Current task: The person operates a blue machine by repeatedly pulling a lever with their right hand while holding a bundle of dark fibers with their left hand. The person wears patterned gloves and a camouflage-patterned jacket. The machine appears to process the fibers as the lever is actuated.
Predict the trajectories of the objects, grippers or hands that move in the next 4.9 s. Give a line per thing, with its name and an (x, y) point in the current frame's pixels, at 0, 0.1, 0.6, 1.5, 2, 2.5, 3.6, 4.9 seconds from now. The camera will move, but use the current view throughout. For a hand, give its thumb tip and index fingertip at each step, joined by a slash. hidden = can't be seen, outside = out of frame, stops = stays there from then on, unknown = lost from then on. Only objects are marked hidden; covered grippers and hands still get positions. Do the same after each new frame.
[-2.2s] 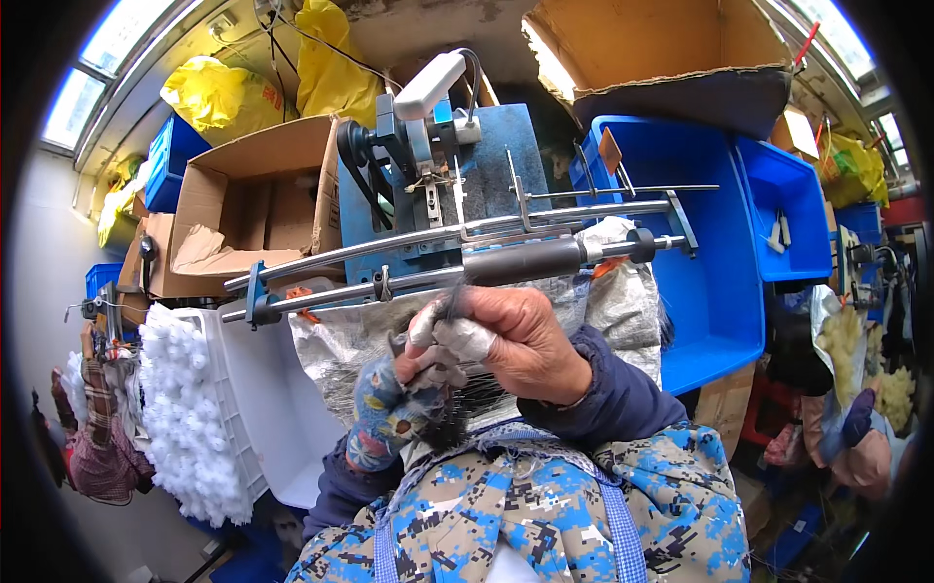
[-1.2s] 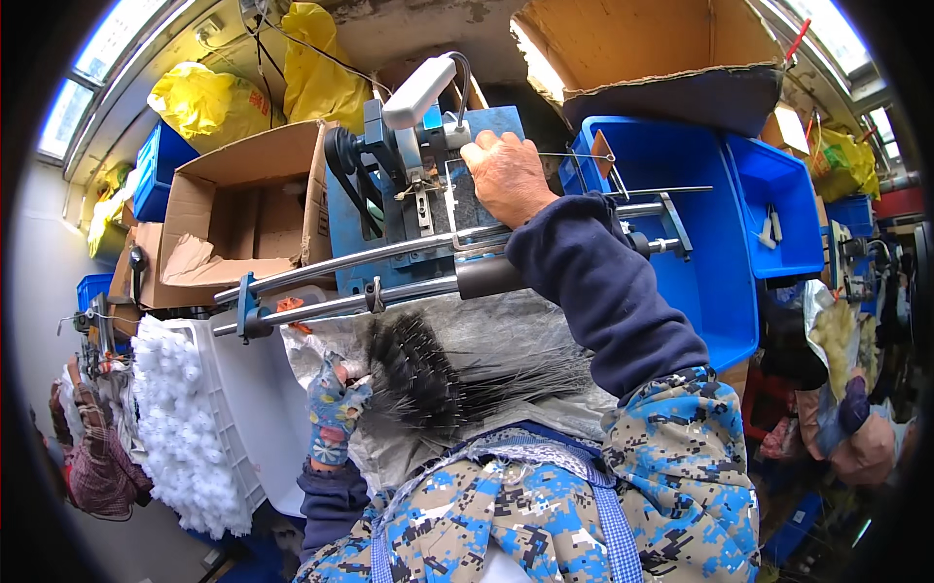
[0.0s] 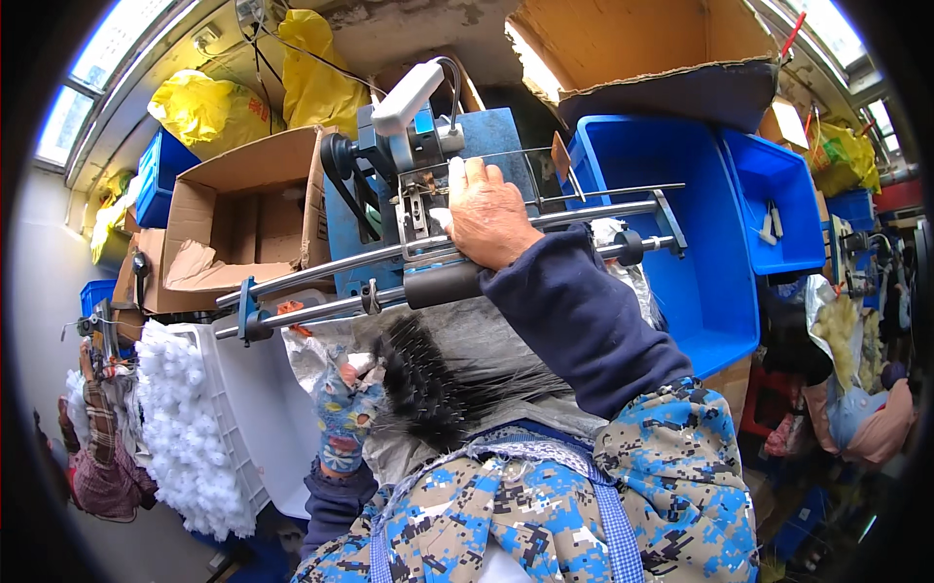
sliding metal carriage with dark grip: (458, 283) (435, 286) (510, 275) stops
bundle of black wire-stemmed brushes: (438, 382) (438, 382) (438, 382) (425, 367) (431, 378) stops
small black wire brush: (505, 153) (485, 154) hidden hidden hidden hidden hidden hidden
small black wire brush: hidden hidden hidden (375, 283) (378, 316) hidden (553, 152) (551, 152)
left hand: (371, 380)/(361, 365) (373, 377)/(360, 357) (394, 432)/(358, 382) (380, 371)/(357, 327) (389, 402)/(355, 350) (368, 381)/(363, 365) (369, 367)/(372, 352) (380, 375)/(382, 359)
right hand: (439, 214)/(461, 165) (416, 219)/(437, 169) (506, 175)/(524, 148) (521, 355)/(513, 346) (541, 388)/(539, 377) (471, 375)/(453, 349) (482, 169)/(481, 165) (478, 166)/(475, 163)

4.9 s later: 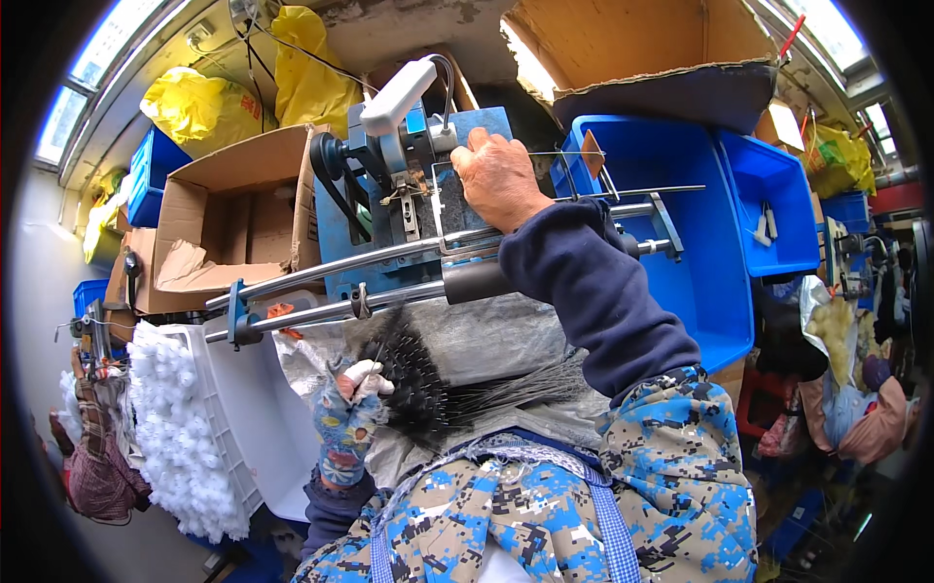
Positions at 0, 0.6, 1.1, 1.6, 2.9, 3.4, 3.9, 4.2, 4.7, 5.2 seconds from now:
sliding metal carriage with dark grip: (489, 280) (489, 280) (497, 277) (430, 290) (489, 280) (489, 280) (489, 280) (489, 280) (489, 280) (500, 278)
small black wire brush: (543, 153) (540, 153) (555, 147) (478, 155) hidden hidden hidden hidden hidden hidden
small black wire brush: (388, 329) (389, 331) (370, 337) (398, 334) (544, 148) (536, 153) (535, 149) (537, 150) (535, 153) (558, 147)
small black wire brush: hidden hidden hidden hidden hidden (353, 335) (315, 349) (301, 362) (281, 387) (299, 359)
left hand: (370, 382)/(372, 365) (371, 381)/(374, 365) (365, 386)/(365, 370) (377, 386)/(377, 370) (353, 391)/(344, 367) (348, 385)/(347, 365) (342, 377)/(345, 363) (331, 385)/(334, 375) (317, 386)/(325, 374) (328, 385)/(334, 378)
right hand: (468, 168)/(466, 165) (463, 167)/(460, 164) (480, 199)/(492, 158) (412, 218)/(435, 175) (525, 179)/(500, 155) (462, 169)/(459, 165) (460, 171)/(457, 167) (461, 174)/(460, 167) (457, 172)/(457, 168) (481, 197)/(494, 160)

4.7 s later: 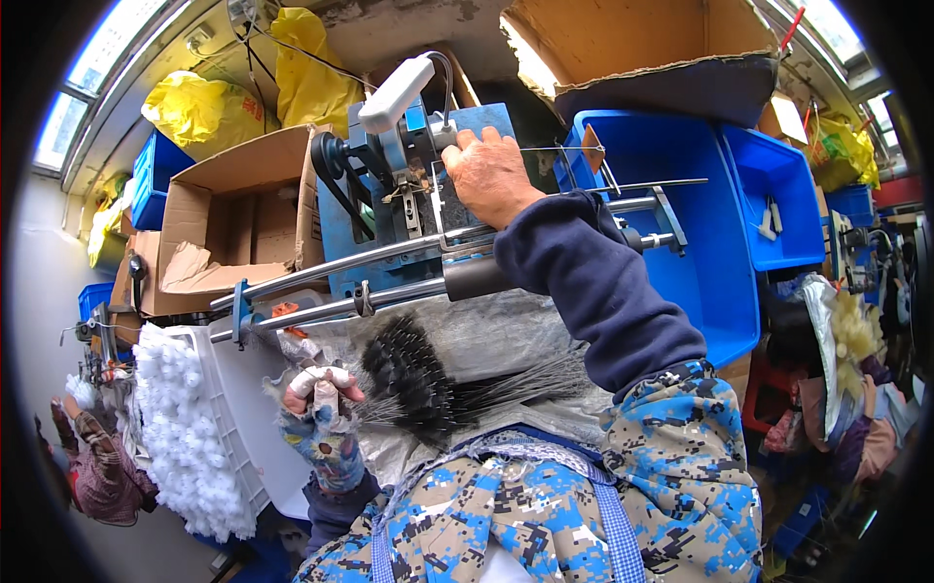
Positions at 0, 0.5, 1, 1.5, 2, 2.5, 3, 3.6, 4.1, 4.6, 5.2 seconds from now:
sliding metal carriage with dark grip: (487, 275) (502, 273) (423, 289) (505, 271) (494, 275) (494, 275) (494, 275) (494, 275) (494, 275) (504, 272) (417, 291)
small black wire brush: (537, 149) (560, 142) (474, 151) hidden hidden hidden hidden hidden hidden hidden hidden
small black wire brush: (286, 385) (303, 356) (335, 337) (336, 342) (355, 338) (482, 154) (548, 151) (544, 148) (557, 142) (559, 142) (472, 151)
left hand: (321, 383)/(329, 371) (332, 382)/(339, 375) (355, 380)/(356, 370) (351, 379)/(352, 367) (362, 386)/(362, 374) (372, 407)/(346, 371) (376, 384)/(342, 352) (373, 383)/(363, 367) (374, 380)/(367, 364) (386, 379)/(382, 362) (389, 388)/(375, 371)
right hand: (459, 169)/(459, 165) (484, 193)/(496, 156) (410, 219)/(432, 176) (517, 159)/(522, 136) (517, 339)/(496, 311) (499, 163)/(482, 148) (477, 166)/(475, 160) (471, 166)/(470, 161) (484, 167)/(481, 156) (486, 202)/(502, 155) (410, 219)/(429, 166)

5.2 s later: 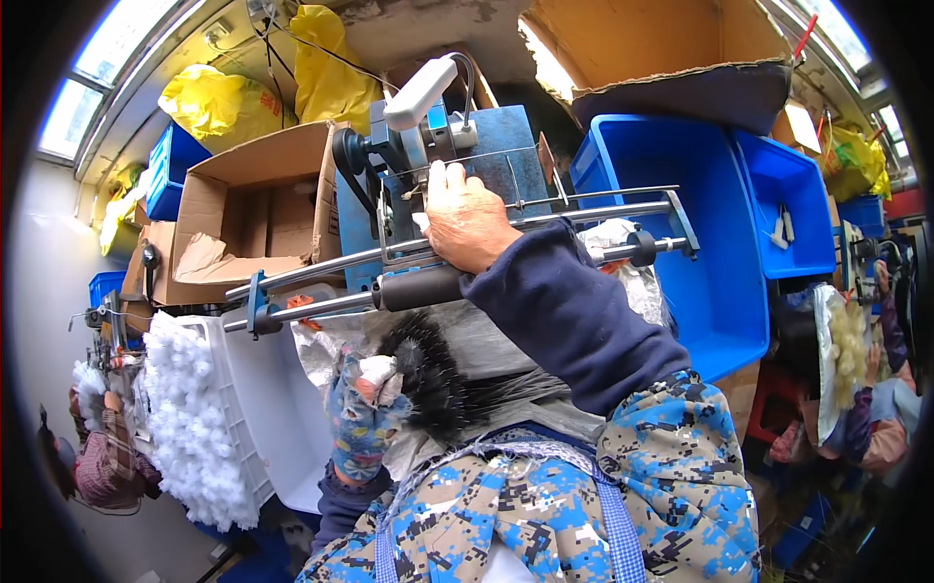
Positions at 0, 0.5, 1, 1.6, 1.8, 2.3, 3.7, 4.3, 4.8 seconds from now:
sliding metal carriage with dark grip: (433, 287) (521, 269) (512, 271) (512, 271) (512, 271) (512, 271) (514, 269) (497, 278) (483, 278)
small black wire brush: hidden (358, 345) (353, 355) (629, 140) (569, 154) (556, 149) (579, 147) (539, 148) (524, 151)
left hand: (402, 384)/(388, 366) (374, 372)/(370, 361) (359, 383)/(352, 370) (382, 383)/(373, 367) (378, 380)/(374, 359) (381, 389)/(366, 364) (385, 376)/(374, 359) (417, 381)/(408, 362) (396, 388)/(380, 365)
right hand: (426, 219)/(446, 167) (524, 176)/(535, 145) (574, 289)/(571, 293) (605, 155)/(571, 155) (490, 167)/(486, 162) (482, 169)/(475, 166) (502, 184)/(508, 155) (485, 215)/(495, 168) (472, 214)/(486, 165)

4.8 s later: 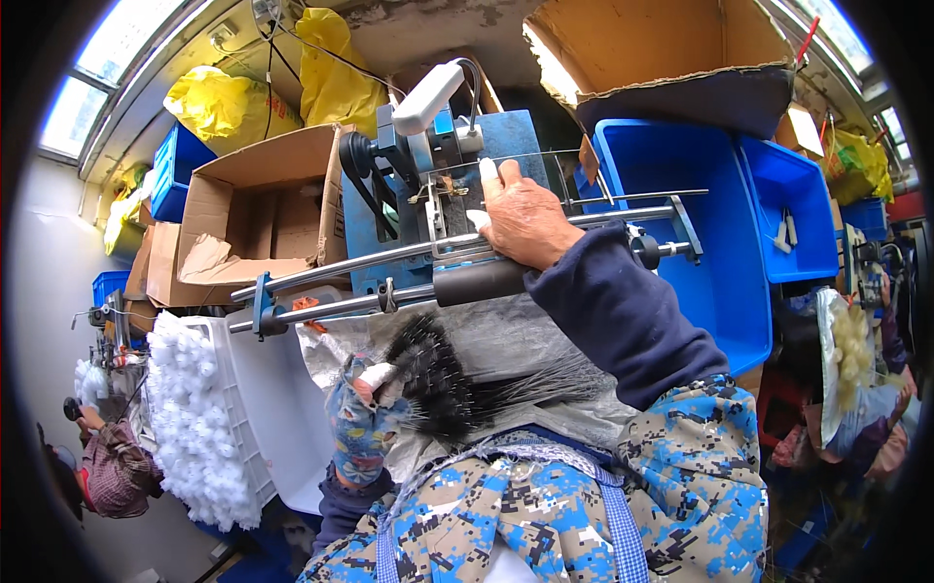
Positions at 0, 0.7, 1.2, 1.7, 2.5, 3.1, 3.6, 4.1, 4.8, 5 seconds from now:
sliding metal carriage with dark grip: (490, 280) (523, 271) (523, 271) (523, 271) (523, 271) (523, 271) (523, 271) (523, 271) (469, 285) (459, 284)
small black wire brush: hidden (383, 375) (385, 369) (448, 343) (563, 157) (563, 155) (563, 156) (564, 150) (518, 156) (511, 156)
left hand: (402, 388)/(386, 365) (389, 384)/(375, 362) (417, 395)/(404, 377) (424, 399)/(398, 360) (405, 381)/(402, 369) (408, 372)/(406, 354) (467, 336)/(474, 270) (465, 334)/(474, 288) (364, 372)/(358, 356) (365, 374)/(359, 354)
right hand: (480, 216)/(494, 168) (569, 187)/(567, 190) (431, 403)/(407, 371) (436, 369)/(413, 357) (487, 169)/(483, 166) (490, 172)/(487, 169) (493, 175)/(488, 170) (495, 169)/(487, 163) (457, 214)/(478, 168) (450, 221)/(467, 171)

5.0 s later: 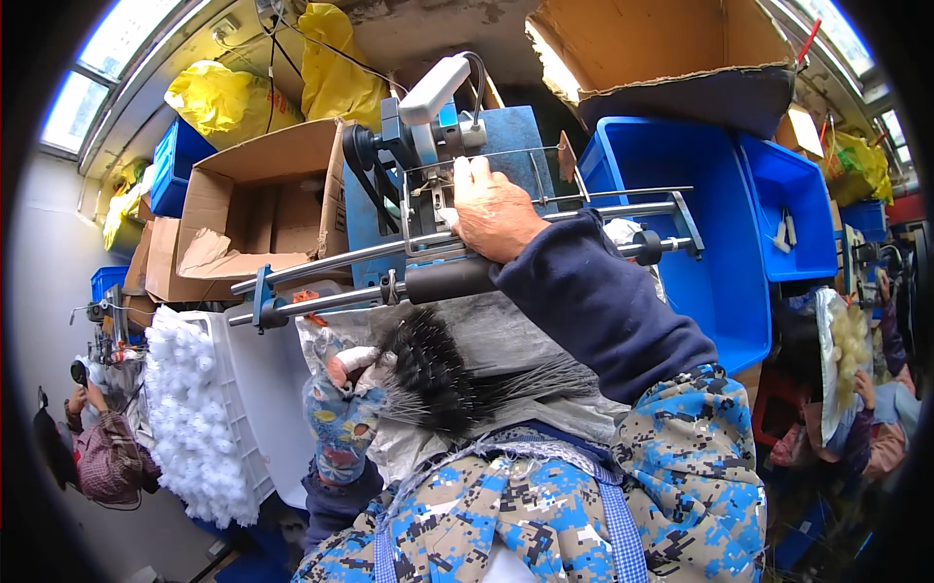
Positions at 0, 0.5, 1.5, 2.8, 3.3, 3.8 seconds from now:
sliding metal carriage with dark grip: (460, 278) (529, 268) (513, 271) (500, 274) (502, 274) (530, 267)
small black wire brush: (388, 338) (355, 329) (566, 147) (550, 148) (548, 149) hidden
small black wire brush: hidden hidden hidden (302, 378) (291, 379) (263, 372)
left hand: (365, 371)/(359, 350) (348, 357)/(339, 339) (377, 382)/(373, 366) (346, 388)/(347, 373) (335, 381)/(330, 369) (318, 395)/(311, 378)
right hand: (450, 216)/(467, 166) (558, 165)/(555, 165) (497, 161)/(491, 158) (487, 209)/(502, 166) (492, 208)/(503, 168) (587, 236)/(576, 236)

